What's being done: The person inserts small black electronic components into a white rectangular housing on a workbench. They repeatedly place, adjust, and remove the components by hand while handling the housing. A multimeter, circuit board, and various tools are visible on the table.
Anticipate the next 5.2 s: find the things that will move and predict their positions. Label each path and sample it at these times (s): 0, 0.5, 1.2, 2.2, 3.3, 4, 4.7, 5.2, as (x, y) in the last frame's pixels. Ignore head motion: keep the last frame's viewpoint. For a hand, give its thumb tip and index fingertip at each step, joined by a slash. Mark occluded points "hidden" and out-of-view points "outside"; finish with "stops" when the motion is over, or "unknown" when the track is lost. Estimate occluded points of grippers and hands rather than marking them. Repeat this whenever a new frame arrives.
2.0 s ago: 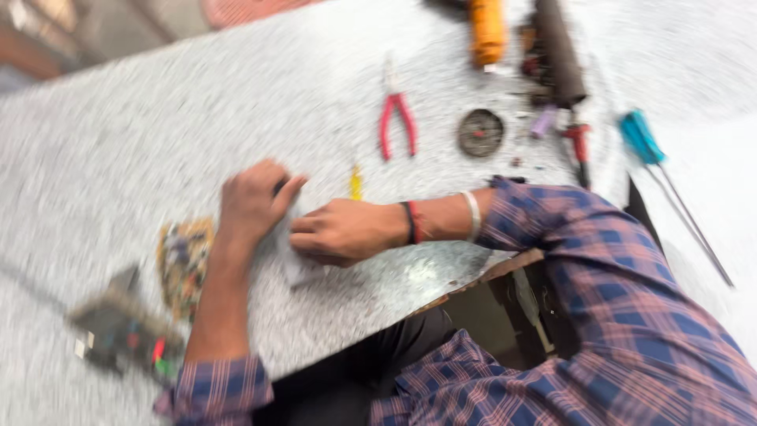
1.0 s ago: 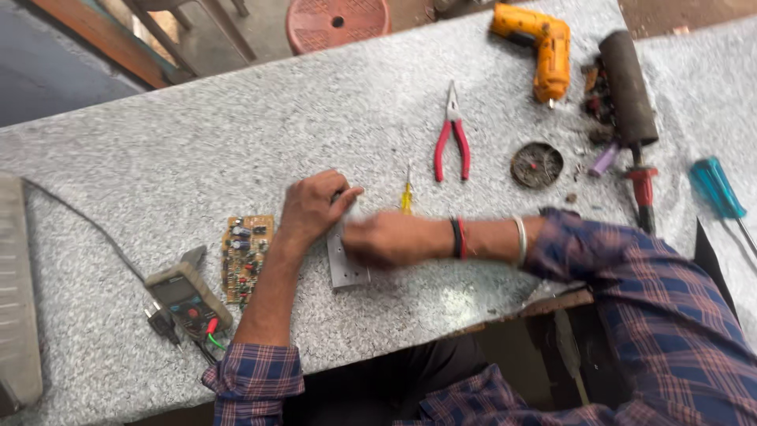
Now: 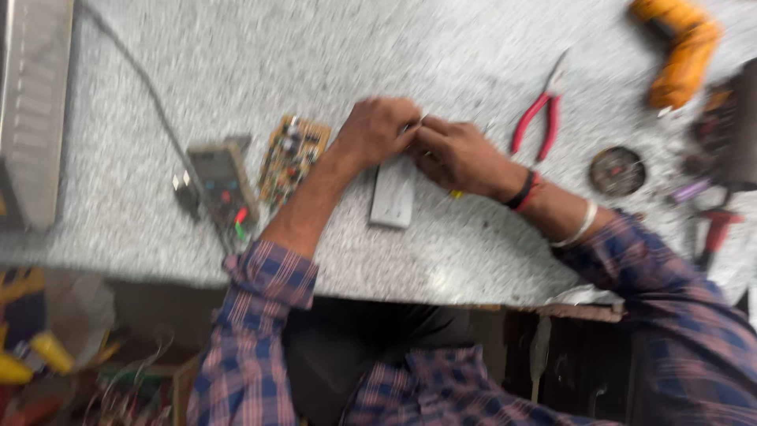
silver rectangular metal housing with holes: (396, 180) (396, 170) (396, 172) (395, 175) (395, 172) (397, 171) (396, 173) (391, 165)
left hand: (423, 128)/(412, 123) (429, 123)/(406, 117) (430, 124)/(405, 118) (434, 125)/(409, 119) (434, 126)/(408, 119) (434, 126)/(406, 121) (432, 124)/(405, 120) (402, 88)/(382, 96)
right hand: (413, 174)/(409, 162) (411, 173)/(412, 166) (408, 180)/(410, 172) (402, 183)/(409, 175) (396, 197)/(399, 187) (396, 203)/(407, 195) (402, 191)/(404, 187) (429, 96)/(417, 84)

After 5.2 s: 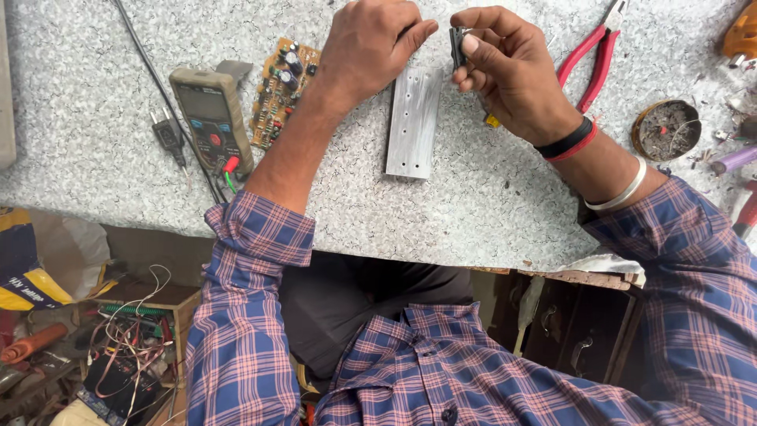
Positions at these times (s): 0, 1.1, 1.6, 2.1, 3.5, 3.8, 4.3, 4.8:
silver rectangular metal housing with holes: (413, 123) (413, 123) (415, 124) (420, 21) (434, 103) (443, 105) (430, 94) (412, 89)
small flat black component: (457, 49) (459, 60) (489, 18) (492, 21) (481, 21) (479, 26) (453, 61) hidden
left hand: (438, 26)/(411, 35) (428, 1)/(433, 9) (427, 101)/(412, 67) (415, 32)/(403, 13) (446, 107)/outside (453, 129)/(457, 2) (403, 112)/(443, 58) (416, 52)/(418, 18)
right hand: (472, 39)/(458, 22) (471, 53)/(459, 39) (495, 18)/(496, 16) (494, 16)/(496, 17) (487, 27)/(488, 17) (485, 33)/(484, 19) (466, 71)/(457, 56) (429, 142)/(423, 129)

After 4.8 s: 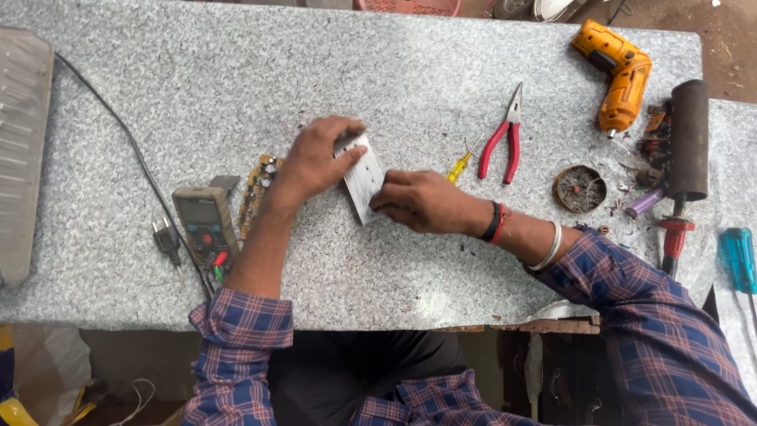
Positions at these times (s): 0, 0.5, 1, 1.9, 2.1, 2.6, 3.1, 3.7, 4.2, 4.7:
silver rectangular metal housing with holes: (363, 178) (375, 202) (381, 212) (377, 218) (380, 210) (377, 210) (378, 207) (373, 211) (372, 206) (376, 193)
left hand: (364, 152)/(362, 129) (406, 166)/(402, 161) (420, 184)/(397, 177) (418, 177)/(395, 173) (420, 175)/(397, 171) (419, 175)/(395, 172) (412, 168)/(390, 165) (410, 170)/(386, 167) (402, 163)/(379, 163) (355, 109)/(351, 110)
right hand: (383, 216)/(376, 207) (372, 244)/(374, 232) (372, 249)/(372, 241) (379, 246)/(383, 239) (375, 251)/(378, 243) (373, 247)/(380, 240) (383, 230)/(381, 224) (385, 232)/(392, 228) (384, 235)/(384, 229) (383, 149)/(386, 140)

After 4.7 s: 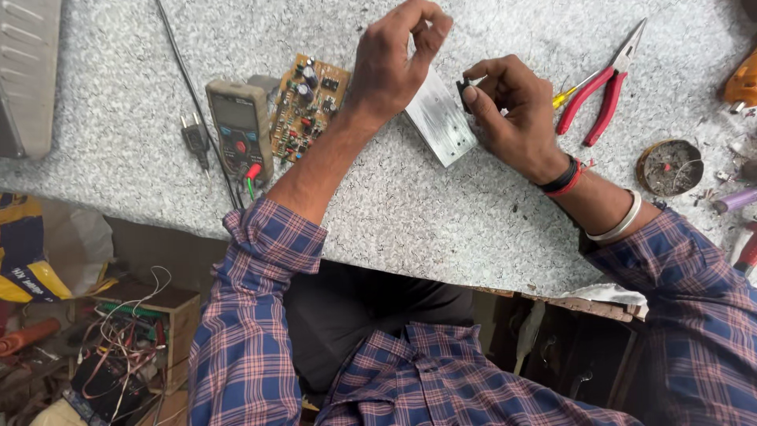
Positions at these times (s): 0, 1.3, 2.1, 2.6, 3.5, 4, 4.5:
silver rectangular metal housing with holes: (439, 116) (439, 116) (439, 116) (439, 116) (439, 116) (439, 116) (438, 166)
small flat black component: (465, 95) (484, 68) (480, 70) (474, 102) (478, 103) (473, 108) (458, 126)
left hand: (447, 25)/(438, 26) (428, 30)/(442, 56) (446, 63)/(450, 63) (459, 54)/(471, 37) (459, 79)/(456, 52) (463, 92)/(475, 56) (454, 102)/(464, 86)
right hand: (465, 86)/(471, 74) (491, 76)/(503, 60) (488, 81)/(497, 69) (484, 116)/(478, 90) (490, 121)/(480, 95) (483, 121)/(474, 98) (469, 144)/(460, 118)

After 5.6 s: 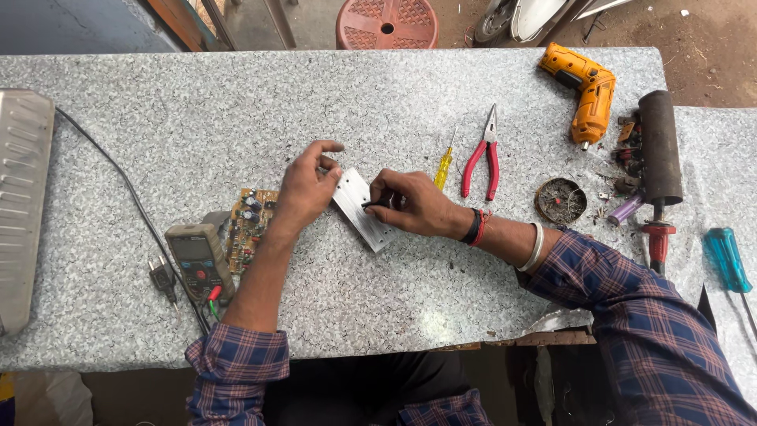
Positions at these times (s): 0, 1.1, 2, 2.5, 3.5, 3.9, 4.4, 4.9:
silver rectangular metal housing with holes: (358, 209) (359, 209) (357, 211) (350, 232) stops
small flat black component: (373, 205) (379, 188) (370, 208) (365, 204) hidden hidden hidden hidden
left hand: (339, 173)/(340, 150) (373, 221)/(366, 140) (331, 206)/(343, 159) (366, 195)/(359, 178) (367, 171)/(351, 188) (369, 170)/(352, 188) (366, 170)/(351, 187) (364, 174)/(349, 195)
right hand: (371, 213)/(379, 199) (378, 193)/(377, 177) (370, 220)/(367, 210) (369, 214)/(367, 203) (360, 258)/(353, 250) (365, 241)/(362, 235) (363, 242)/(367, 236) (365, 247)/(371, 243)

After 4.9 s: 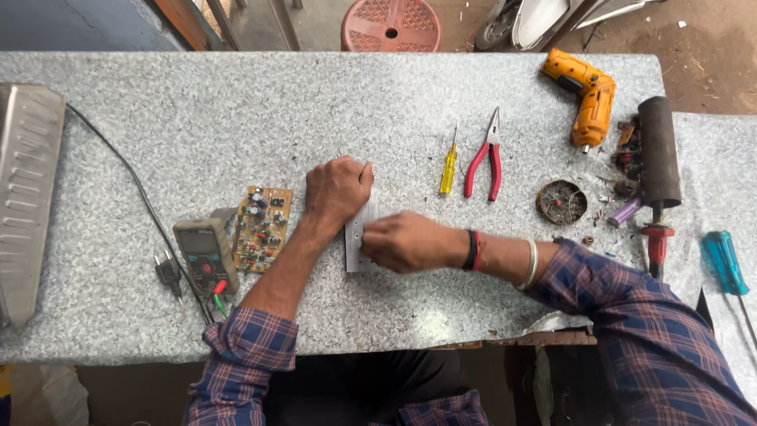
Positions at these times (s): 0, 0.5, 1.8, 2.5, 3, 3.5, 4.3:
right hand: (372, 239)/(377, 236) (368, 240)/(374, 237) (377, 243)/(376, 237) (375, 254)/(379, 250) (374, 248)/(381, 242) (371, 246)/(375, 242) (364, 242)/(364, 222)

